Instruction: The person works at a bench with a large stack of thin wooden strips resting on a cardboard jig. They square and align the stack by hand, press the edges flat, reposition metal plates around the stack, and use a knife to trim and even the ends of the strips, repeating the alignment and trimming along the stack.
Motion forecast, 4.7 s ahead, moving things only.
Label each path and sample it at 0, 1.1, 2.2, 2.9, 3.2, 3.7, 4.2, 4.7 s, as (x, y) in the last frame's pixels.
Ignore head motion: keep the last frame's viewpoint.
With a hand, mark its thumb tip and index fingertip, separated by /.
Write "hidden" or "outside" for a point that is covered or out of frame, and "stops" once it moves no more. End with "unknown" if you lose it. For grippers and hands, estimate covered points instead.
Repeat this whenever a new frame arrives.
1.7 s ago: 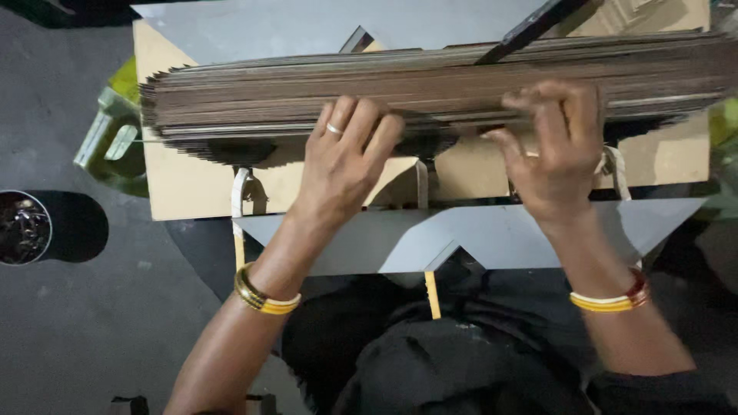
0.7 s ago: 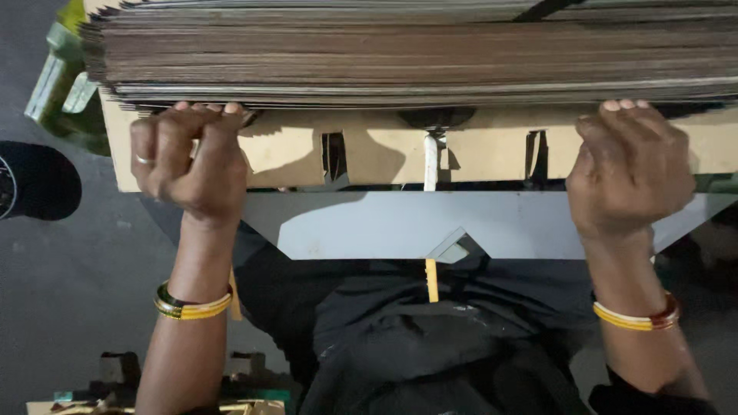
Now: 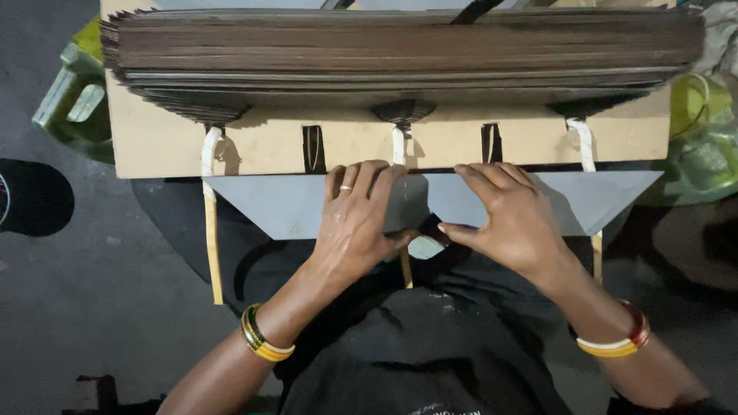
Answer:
notched grey metal sheet: (431, 194) (433, 179) (440, 107) (408, 102) (407, 104) (403, 96) (408, 99) (405, 102)
left hand: (411, 237)/(398, 169) (370, 177)/(386, 157) (413, 105)/(443, 74) (388, 114)/(389, 97) (395, 94)/(392, 93) (363, 90)/(370, 81) (251, 90)/(250, 96) (245, 96)/(243, 99)
right hand: (446, 232)/(461, 169) (654, 159)/(622, 161) (716, 101)/(720, 98) (682, 112)/(676, 97) (682, 110)/(674, 103) (651, 99)/(650, 105) (641, 100)/(635, 105) (620, 108)/(613, 96)

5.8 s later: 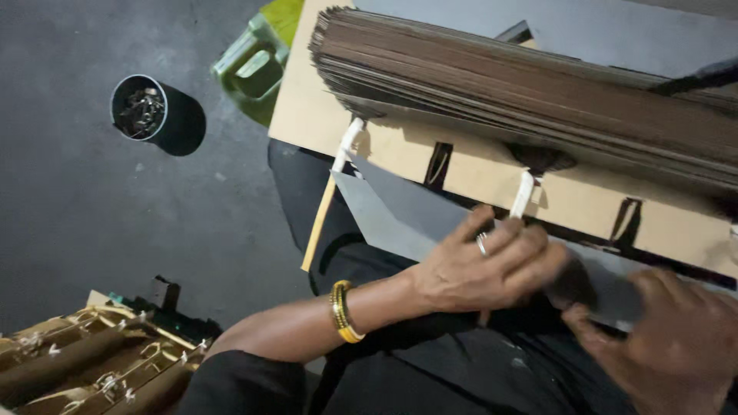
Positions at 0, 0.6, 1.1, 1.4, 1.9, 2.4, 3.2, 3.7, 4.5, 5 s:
notched grey metal sheet: (565, 265) (489, 197) (521, 140) (534, 134) (556, 149) (562, 141) (544, 155) (553, 151) stops
left hand: (535, 276)/(561, 243) (319, 121)/(316, 122) (327, 71)/(310, 66) (319, 73)/(295, 64) (489, 147)/(492, 122) (518, 120)/(534, 111) (454, 141)/(499, 100) (438, 122)/(483, 88) (417, 131)/(430, 99) (426, 117)/(427, 109)
right hand: (588, 306)/(635, 287) (589, 275)/(591, 260) (591, 187)/(601, 179) (600, 177)/(621, 179) (647, 180)/(662, 193) (627, 168)/(664, 171) (681, 209)/(701, 156) (673, 204)/(697, 152) outside/(729, 205) (736, 205)/(725, 199)

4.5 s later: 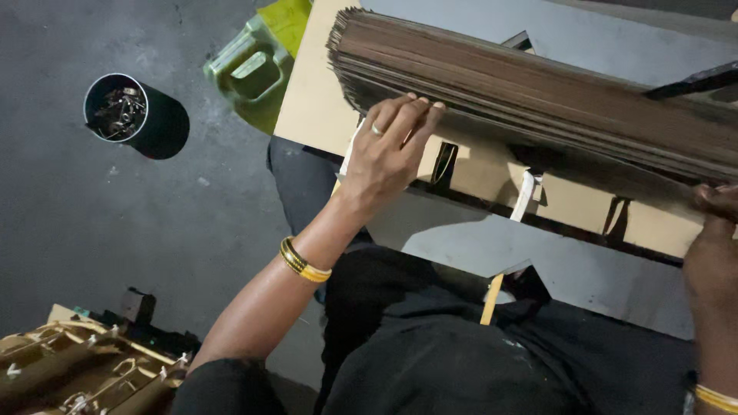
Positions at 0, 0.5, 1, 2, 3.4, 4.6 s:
notched grey metal sheet: (542, 148) (543, 153) (546, 154) (555, 152) (559, 157) hidden
left hand: (420, 134)/(434, 103) (430, 121)/(432, 113) (430, 115)/(429, 118) (436, 116)/(418, 105) (441, 118)/(416, 118) (497, 284)/(502, 211)
right hand: (712, 205)/(699, 204) (703, 205)/(694, 200) (730, 205)/(708, 205) outside/(715, 194) (728, 196)/(721, 205) (539, 298)/(579, 236)

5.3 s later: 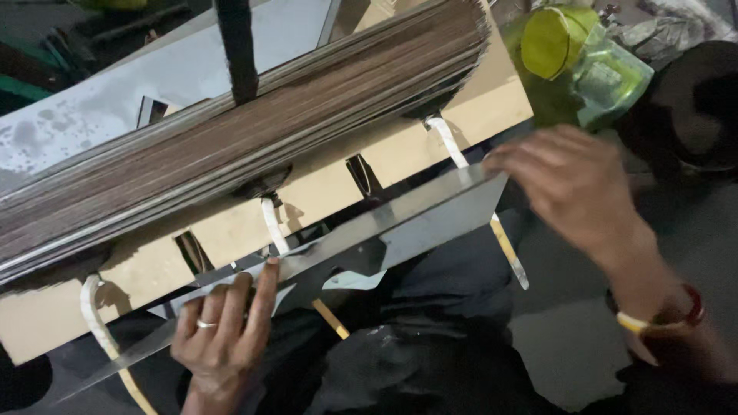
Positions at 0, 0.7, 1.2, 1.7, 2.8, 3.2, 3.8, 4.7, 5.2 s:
notched grey metal sheet: (306, 256) (275, 175) (278, 176) (257, 170) (258, 172) (257, 165) (257, 169) hidden hidden
notched grey metal sheet: (357, 251) (357, 251) (357, 251) (357, 251) (357, 251) (357, 251) (357, 251) (173, 133) (162, 67)
left hand: (262, 277)/(269, 256) (235, 192)/(238, 162) (242, 179)/(256, 152) (206, 182)/(198, 176) (217, 186)/(210, 190) (213, 186)/(209, 180) (112, 232)/(113, 241) (90, 211)/outside (105, 141)/(63, 36)
right hand: (506, 154)/(488, 160) (500, 49)/(494, 48) (512, 47)/(501, 43) (509, 56)/(497, 54) (505, 53)/(499, 53) (511, 61)/(502, 52) (455, 93)/(455, 84) (446, 82)/outside (283, 73)/outside

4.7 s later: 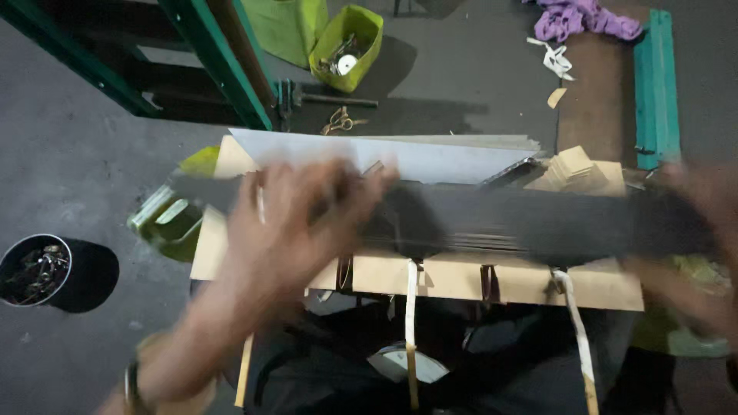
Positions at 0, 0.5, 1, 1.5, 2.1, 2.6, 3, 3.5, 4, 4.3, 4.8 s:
notched grey metal sheet: (444, 213) (392, 154) (390, 149) (390, 147) (388, 150) hidden hidden hidden hidden hidden hidden
bundle of grey metal sheets: (386, 154) (386, 154) (386, 154) (391, 148) (389, 151) (389, 145) (391, 139) (411, 84) (425, 326) (424, 330) (422, 336)
left hand: (358, 227)/(386, 173) (329, 176)/(356, 116) (331, 180)/(344, 129) (330, 178)/(343, 131) (328, 179)/(346, 132) (329, 175)/(350, 127) (330, 176)/(358, 118) (312, 147)/(321, 41) (348, 365)/(369, 294) (398, 387)/(388, 297) (403, 347)/(403, 311)
right hand: (617, 266)/(658, 164) (456, 190)/(444, 131) (465, 190)/(453, 130) (457, 190)/(450, 133) (457, 192)/(446, 129) (451, 185)/(437, 130) (454, 179)/(432, 120) (536, 148)/(528, 47) (512, 383)/(493, 309) (459, 374)/(474, 303) (446, 356)/(474, 318)

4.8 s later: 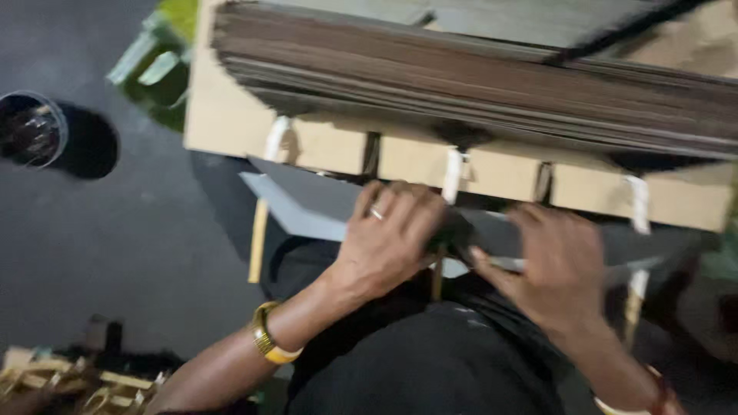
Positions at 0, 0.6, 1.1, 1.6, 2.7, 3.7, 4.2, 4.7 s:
notched grey metal sheet: (467, 221) (393, 162) (421, 121) (449, 124) (454, 125) hidden hidden hidden
notched grey metal sheet: hidden (449, 226) (449, 226) (449, 226) (449, 226) (450, 221) (459, 224) (475, 187)
left hand: (431, 241)/(439, 203) (224, 107)/(217, 106) (200, 60)/(197, 54) (256, 86)/(244, 84) (303, 95)/(293, 105) (431, 255)/(425, 195) (414, 227)/(429, 204) (455, 170)/(475, 152)
right hand: (477, 254)/(517, 218) (513, 210)/(518, 205) (502, 170)/(510, 166) (535, 145)/(556, 151) (575, 157)/(572, 166) (464, 263)/(492, 207) (483, 252)/(512, 220) outside

